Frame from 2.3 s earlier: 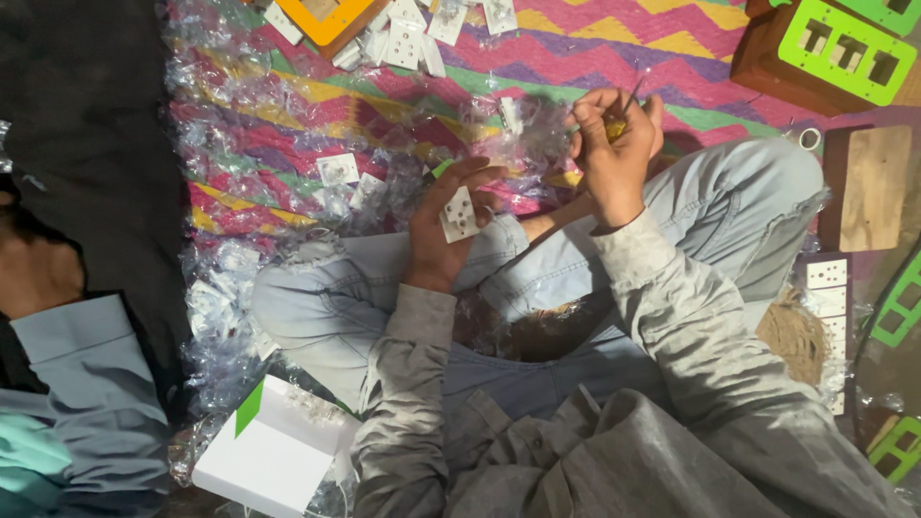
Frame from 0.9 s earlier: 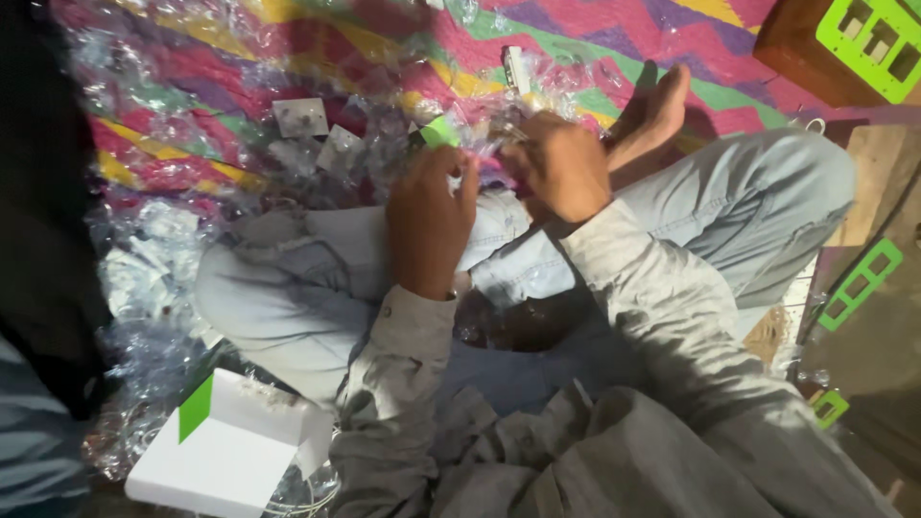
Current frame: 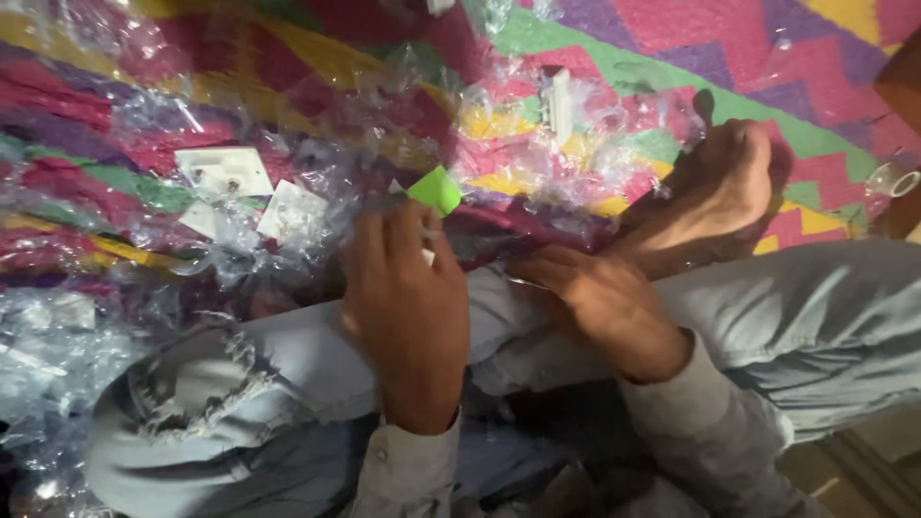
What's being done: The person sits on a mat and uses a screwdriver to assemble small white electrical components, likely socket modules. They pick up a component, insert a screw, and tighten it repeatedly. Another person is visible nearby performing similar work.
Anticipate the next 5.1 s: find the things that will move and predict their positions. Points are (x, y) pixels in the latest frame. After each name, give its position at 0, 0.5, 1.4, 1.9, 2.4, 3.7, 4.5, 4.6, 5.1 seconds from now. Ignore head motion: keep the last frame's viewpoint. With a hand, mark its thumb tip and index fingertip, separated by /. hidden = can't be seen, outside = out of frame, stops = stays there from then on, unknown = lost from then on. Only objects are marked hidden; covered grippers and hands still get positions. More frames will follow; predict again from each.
yellow-handled screwdriver: (530, 283) (516, 268) (505, 217) (573, 130) (525, 81) (588, 149) (614, 142) (617, 167) (624, 143)
white five-pin socket module: (429, 248) (387, 269) (419, 236) (435, 220) (435, 221) (502, 179) (492, 123) (496, 119) (519, 98)
left hand: (430, 223)/(423, 219) (416, 208)/(367, 190) (447, 182)/(398, 170) (459, 186)/(414, 161) (466, 189)/(422, 170) (532, 166)/(528, 157) (513, 117)/(515, 99) (510, 104)/(465, 16) (567, 83)/(560, 21)
right hand: (544, 293)/(513, 263) (520, 278)/(526, 266) (526, 234)/(498, 203) (554, 135)/(536, 112) (516, 103)/(507, 64) (550, 141)/(535, 136) (644, 114)/(637, 105) (652, 143)/(651, 140) outside

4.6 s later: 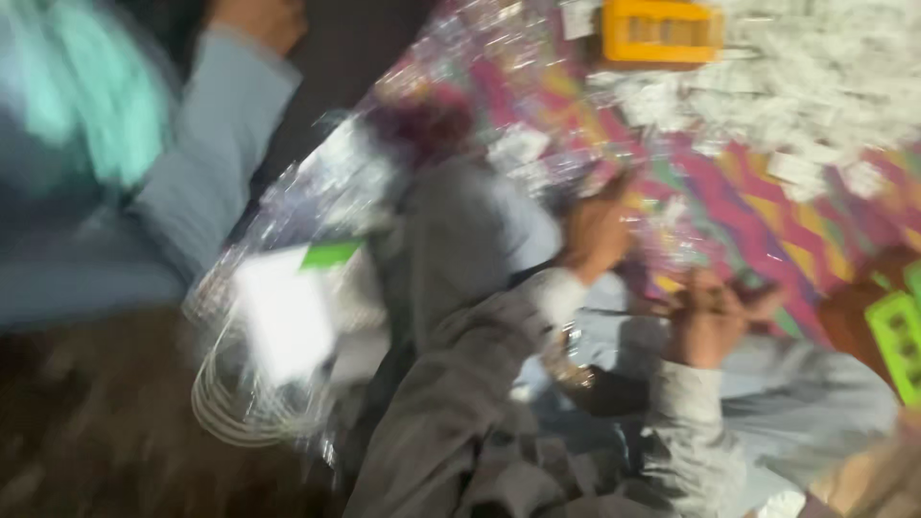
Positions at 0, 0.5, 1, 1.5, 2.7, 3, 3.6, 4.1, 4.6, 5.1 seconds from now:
yellow-handled screwdriver: (671, 285) (676, 277) (682, 270) (687, 263) hidden hidden hidden hidden (674, 251) (691, 264)
white five-pin socket module: (620, 221) (640, 212) (662, 202) (671, 250) hidden hidden hidden hidden hidden hidden
small white switch module: (671, 210) (671, 210) (671, 210) (671, 210) (671, 210) (671, 210) (671, 210) (652, 205) (646, 231) (631, 237)
clear plastic wrapper: hidden hidden hidden hidden hidden hidden (664, 209) (650, 205) (647, 231) (656, 244)
left hand: (627, 221)/(642, 160) (664, 220)/(671, 193) (693, 208)/(681, 189) (697, 224)/(701, 227) (635, 170)/(636, 177) (621, 172)/(629, 182) (569, 175)/(581, 193) (577, 193)/(581, 205) (617, 225)/(630, 211) (617, 235)/(616, 227)
right hand: (697, 273)/(695, 277) (443, 337)/(413, 331) (644, 269)/(651, 226) (659, 257)/(671, 238) (590, 311)/(598, 283) (551, 322)/(557, 304) (612, 375)/(611, 360) (641, 213)/(659, 194) (639, 239)/(663, 228) (667, 242)/(665, 243)

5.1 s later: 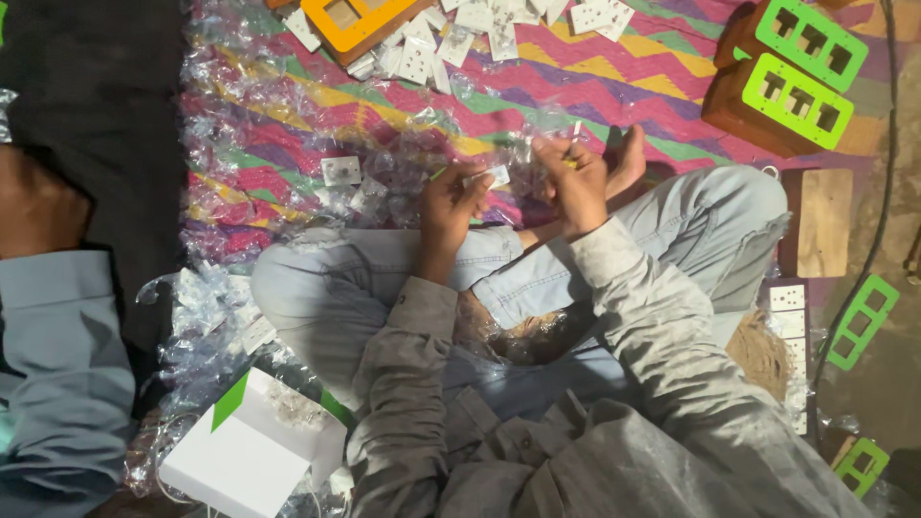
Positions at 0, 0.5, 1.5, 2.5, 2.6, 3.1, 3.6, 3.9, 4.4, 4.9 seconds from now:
yellow-handled screwdriver: (571, 155) (562, 175) (546, 207) (498, 223) (493, 225) (500, 219) (498, 227) (507, 236) (495, 230) (503, 226)
small white switch module: (497, 177) (481, 165) (488, 182) (456, 208) (455, 210) (466, 213) (463, 212) (465, 212) (464, 219) (473, 227)
clear plastic wrapper: (530, 161) (533, 181) hidden hidden hidden hidden hidden hidden hidden hidden
left hand: (488, 181)/(484, 173) (477, 175)/(471, 157) (471, 190)/(480, 172) (424, 177)/(450, 189) (426, 178)/(441, 181) (435, 184)/(453, 208) (432, 187)/(450, 195) (432, 188)/(448, 203) (434, 194)/(450, 201) (476, 199)/(482, 211)
right hand: (537, 153)/(541, 151) (552, 182)/(554, 162) (530, 206)/(532, 196) (483, 222)/(503, 221) (478, 227)/(499, 226) (492, 217)/(503, 224) (485, 226)/(502, 232) (492, 214)/(508, 221) (479, 223)/(499, 227) (499, 217)/(510, 224)

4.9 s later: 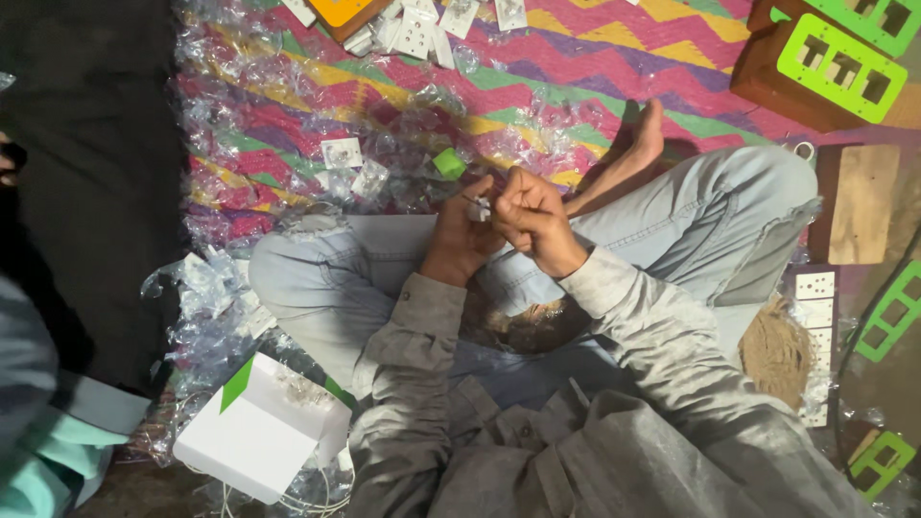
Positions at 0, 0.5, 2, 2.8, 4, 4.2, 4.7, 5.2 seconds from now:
yellow-handled screwdriver: (509, 210) (512, 204) (523, 190) (530, 190) (575, 150) (609, 155) (500, 230) (606, 122)
small white switch module: (481, 209) (476, 192) (472, 187) (485, 198) hidden hidden hidden hidden
left hand: (485, 179)/(490, 193) (462, 162)/(469, 182) (449, 168)/(467, 162) (466, 163)/(473, 168) (511, 108)/(512, 110) (500, 98)/(507, 105) (311, 226)/(313, 197) (535, 77)/(520, 80)
right hand: (505, 201)/(517, 208) (522, 187)/(509, 189) (501, 187)/(502, 188) (504, 180)/(518, 171) (556, 152)/(562, 151) (570, 145)/(583, 153) (454, 221)/(441, 197) (577, 135)/(585, 107)

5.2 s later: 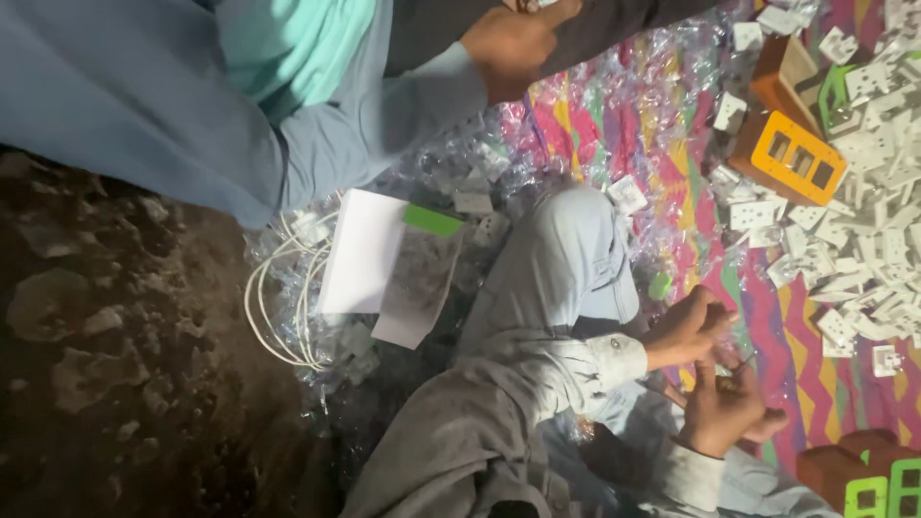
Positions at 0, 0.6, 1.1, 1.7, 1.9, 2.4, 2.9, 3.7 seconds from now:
yellow-handled screwdriver: (727, 381) hidden hidden (698, 389) (720, 401) (775, 432) (692, 382) (897, 412)
small white switch module: hidden hidden hidden (641, 350) (642, 343) (644, 323) (677, 337) hidden
left hand: (737, 311)/(717, 297) (731, 306)/(714, 321) (697, 341)/(689, 317) (666, 329)/(626, 344) (673, 340)/(631, 352) (648, 281)/(658, 330) (664, 308)/(676, 324) (660, 286)/(651, 283)
right hand: (702, 363)/(725, 358) (712, 342)/(724, 334) (687, 372)/(699, 368) (687, 366)/(687, 369) (717, 384)/(714, 386) (760, 401)/(764, 411) (670, 353)/(708, 344) (873, 396)/(884, 367)

